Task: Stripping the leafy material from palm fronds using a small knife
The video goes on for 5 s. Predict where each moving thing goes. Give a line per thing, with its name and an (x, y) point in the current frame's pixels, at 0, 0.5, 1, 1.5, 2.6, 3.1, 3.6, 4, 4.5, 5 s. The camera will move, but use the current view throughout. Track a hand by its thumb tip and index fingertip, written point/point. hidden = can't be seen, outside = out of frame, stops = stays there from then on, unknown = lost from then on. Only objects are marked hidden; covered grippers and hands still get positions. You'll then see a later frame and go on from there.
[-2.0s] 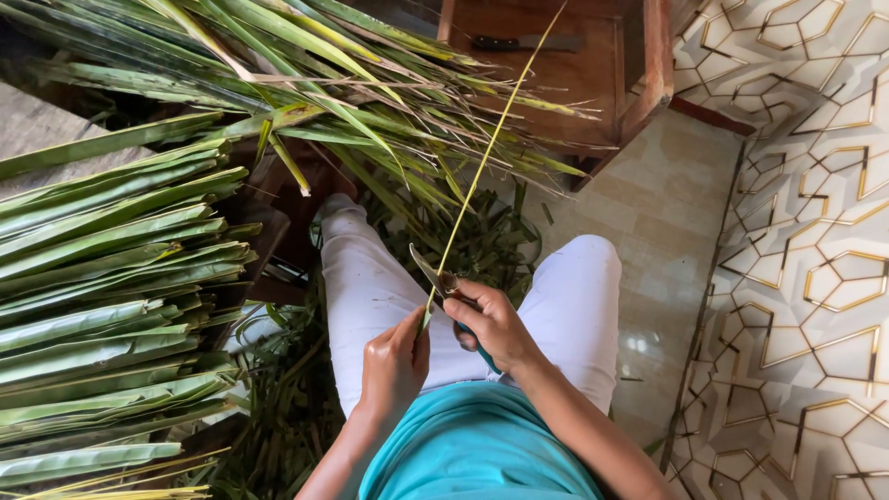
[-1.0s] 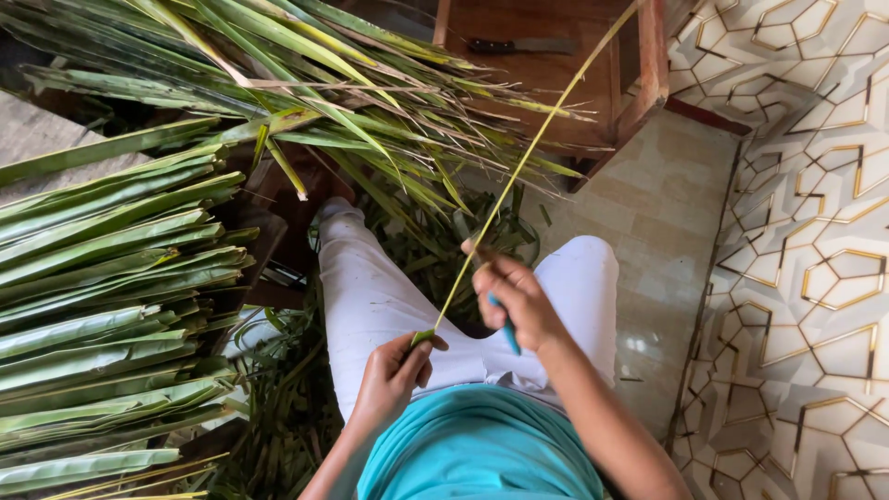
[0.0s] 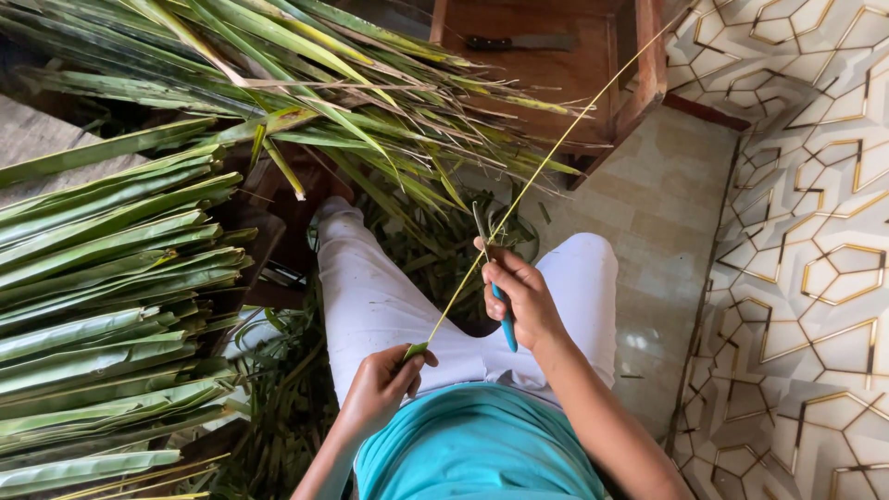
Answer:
small blue-handled knife: (495, 278) (514, 263) (467, 315) (481, 307) (534, 264) (506, 277) (483, 295) (492, 284) (512, 266) (507, 271)
thin yellow palm midrib: (542, 167) (552, 160) (302, 248) (426, 335) (455, 325) (457, 312) (455, 298) (442, 303) (448, 312) (447, 321)
left hand: (422, 360)/(436, 367) (437, 337)/(450, 334) (424, 278)/(437, 274) (457, 337)/(445, 300) (451, 338)/(457, 326) (454, 320)/(462, 312) (449, 316)/(455, 305) (436, 321)/(441, 308) (442, 328)/(449, 315) (440, 328)/(450, 320)
right hand: (488, 271)/(477, 245) (511, 252)/(508, 261) (467, 312)/(461, 313) (479, 303)/(468, 279) (526, 242)/(522, 252) (502, 263)/(493, 248) (477, 280)/(467, 274) (486, 266)/(478, 258) (508, 250)/(502, 225) (502, 257)/(494, 234)

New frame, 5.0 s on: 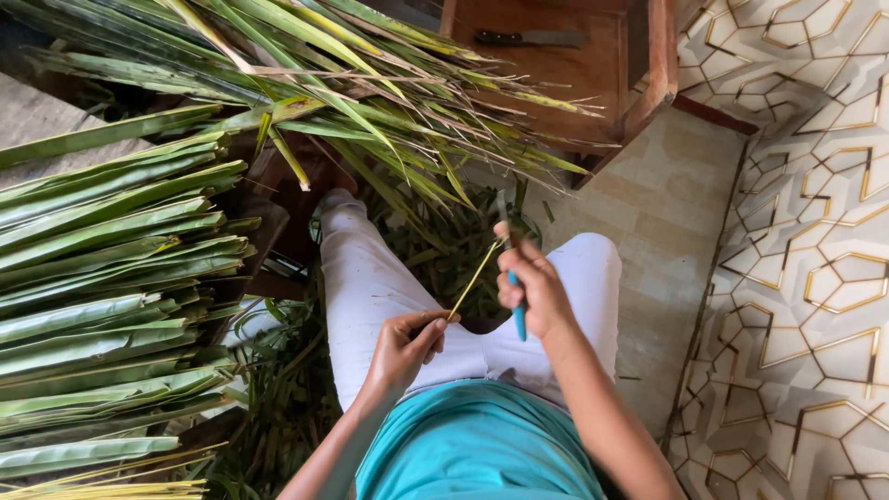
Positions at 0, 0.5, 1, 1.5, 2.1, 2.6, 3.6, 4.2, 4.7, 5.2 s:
small blue-handled knife: (511, 267) (489, 286) (473, 304) (503, 269) (497, 274) (487, 282) (477, 289) (473, 298) (454, 334) (474, 315)
thin yellow palm midrib: (450, 317) (447, 314) (441, 303) (395, 323) (109, 475) (59, 481) hidden hidden hidden hidden
long green palm leaflet: hidden hidden hidden hidden hidden outside outside outside (497, 120) (511, 139)
left hand: (442, 324)/(453, 315) (440, 317)/(451, 310) (437, 320)/(443, 310) (394, 334)/(398, 324) (166, 455)/(177, 440) (165, 456)/(168, 470) (101, 385)/(101, 378) (247, 323)/(204, 301) (409, 318)/(410, 289) (449, 315)/(451, 308)
right hand: (506, 253)/(498, 230) (486, 274)/(476, 250) (465, 294)/(458, 269) (497, 256)/(490, 229) (492, 262)/(480, 241) (483, 270)/(470, 247) (471, 279)/(458, 257) (468, 289)/(455, 265) (451, 334)/(433, 284) (468, 299)/(465, 308)

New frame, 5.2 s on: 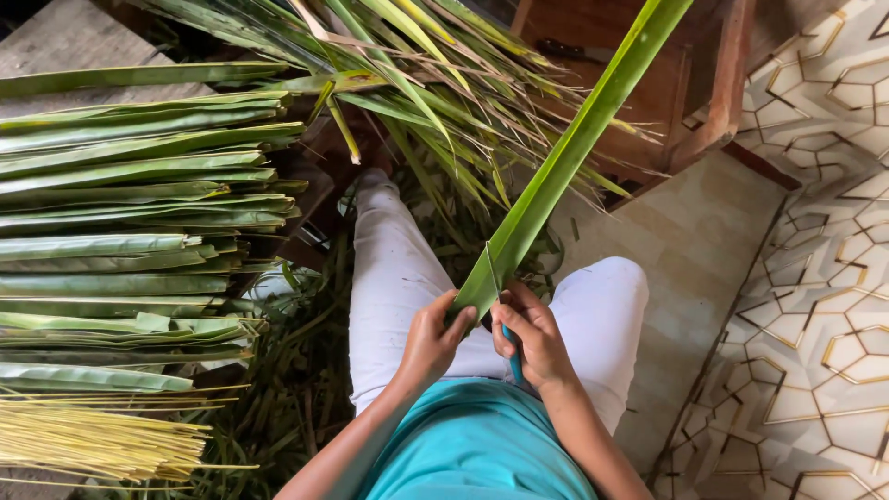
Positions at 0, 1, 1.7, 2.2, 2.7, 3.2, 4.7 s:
small blue-handled knife: (503, 317) (493, 323) (499, 320) (493, 321) (495, 298) (509, 312) (527, 309)
long green palm leaflet: (572, 150) (602, 161) (626, 169) (607, 164) (600, 156) (578, 160) (571, 201)
left hand: (474, 313)/(476, 306) (477, 300)/(472, 319) (489, 310)/(482, 300) (478, 298)/(479, 309) (482, 306)/(480, 313) (482, 317)/(487, 320) (464, 336)/(469, 332)
right hand: (501, 300)/(495, 308) (492, 323)/(494, 330) (499, 318)/(492, 316) (497, 323)/(487, 312) (500, 306)/(492, 299) (508, 306)/(499, 287) (526, 289)/(523, 279)

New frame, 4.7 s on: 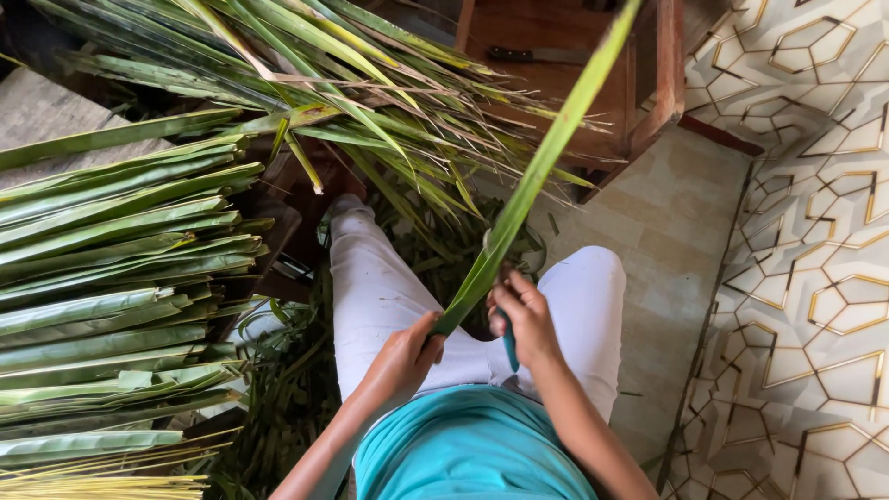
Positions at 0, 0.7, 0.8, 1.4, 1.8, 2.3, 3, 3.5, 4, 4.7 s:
small blue-handled knife: (501, 306) (492, 308) (481, 314) (480, 310) (482, 309) (477, 318) (484, 314) (484, 318) (527, 277) (493, 305)
long green palm leaflet: (525, 194) (519, 201) (511, 208) (506, 214) (492, 226) (489, 232) (479, 257) (475, 278) (421, 290) (404, 289)
left hand: (442, 341)/(447, 337) (429, 356)/(438, 317) (434, 346)/(438, 299) (433, 351)/(439, 310) (430, 344)/(439, 317) (450, 329)/(454, 290) (446, 332)/(459, 305) (458, 325)/(468, 300) (407, 327)/(410, 341) (391, 294)/(397, 297)
right hand: (498, 287)/(493, 277) (487, 294)/(482, 279) (478, 300)/(472, 288) (478, 298)/(471, 287) (480, 295)/(474, 284) (477, 304)/(471, 291) (482, 300)/(478, 285) (484, 300)/(479, 284) (528, 264)/(529, 237) (490, 293)/(489, 264)

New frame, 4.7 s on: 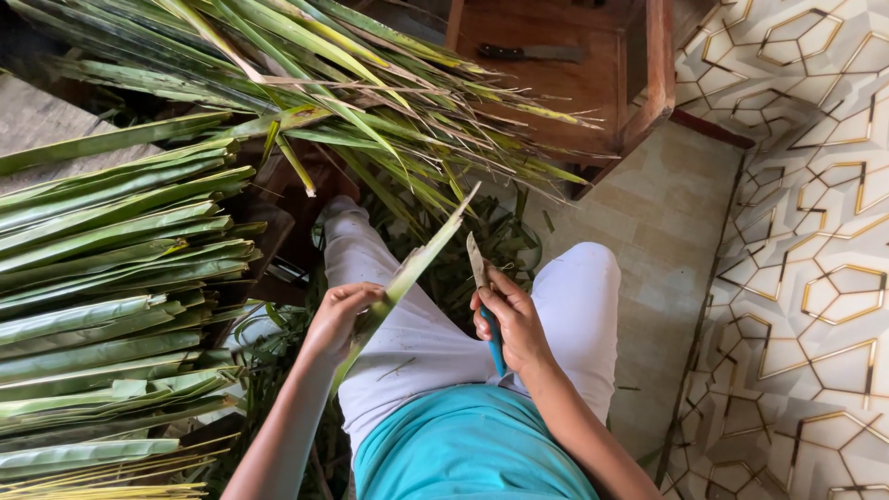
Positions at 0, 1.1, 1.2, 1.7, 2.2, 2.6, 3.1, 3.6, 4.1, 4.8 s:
small blue-handled knife: (486, 303) (475, 305) (473, 308) (494, 308) (496, 302) (505, 306) (479, 314) (477, 318) (486, 314) (482, 288)
long green palm leaflet: (396, 289) (433, 267) (447, 270) (470, 273) (474, 273) (477, 287) stops
left hand: (383, 295)/(389, 298) (431, 279)/(421, 271) (444, 290)/(435, 277) (455, 296)/(456, 317) (478, 308)/(478, 260) (458, 300)/(458, 315) (472, 299)/(472, 305) (459, 296)/(457, 313) (480, 322)/(476, 301) (457, 301)/(466, 279)
right hand: (482, 291)/(481, 262) (469, 300)/(473, 256) (468, 302)/(469, 260) (495, 302)/(483, 270) (499, 299)/(490, 269) (505, 302)/(491, 258) (476, 309)/(472, 312) (470, 316)/(474, 334) (483, 309)/(484, 314) (483, 302)/(478, 310)

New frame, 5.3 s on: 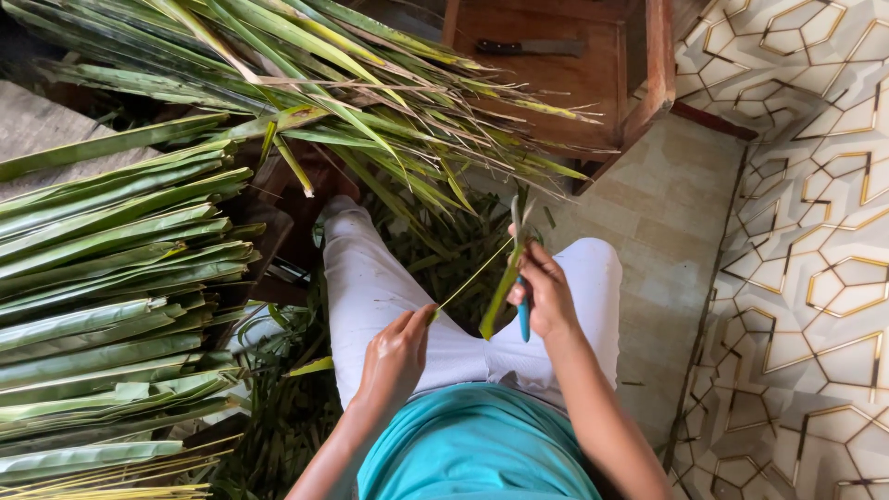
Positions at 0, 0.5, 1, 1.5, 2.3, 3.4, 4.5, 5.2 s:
small blue-handled knife: (521, 269) (487, 303) (479, 312) (516, 288) (476, 325) (507, 317) (486, 319) (503, 323)
long green palm leaflet: (439, 308) (441, 281) (454, 283) (441, 310) (442, 299) (418, 317) (450, 306) (466, 272)
left hand: (426, 325)/(437, 308) (437, 293)/(449, 296) (447, 296)/(453, 292) (430, 330)/(436, 318) (449, 305)/(456, 331) (425, 321)/(429, 348) (460, 316)/(465, 320) (450, 296)/(456, 307)
right hand: (519, 256)/(516, 228) (480, 297)/(486, 252) (474, 305)/(462, 284) (513, 273)/(504, 242) (475, 319)/(460, 290) (497, 304)/(489, 258) (483, 310)/(471, 274) (498, 299)/(492, 262)

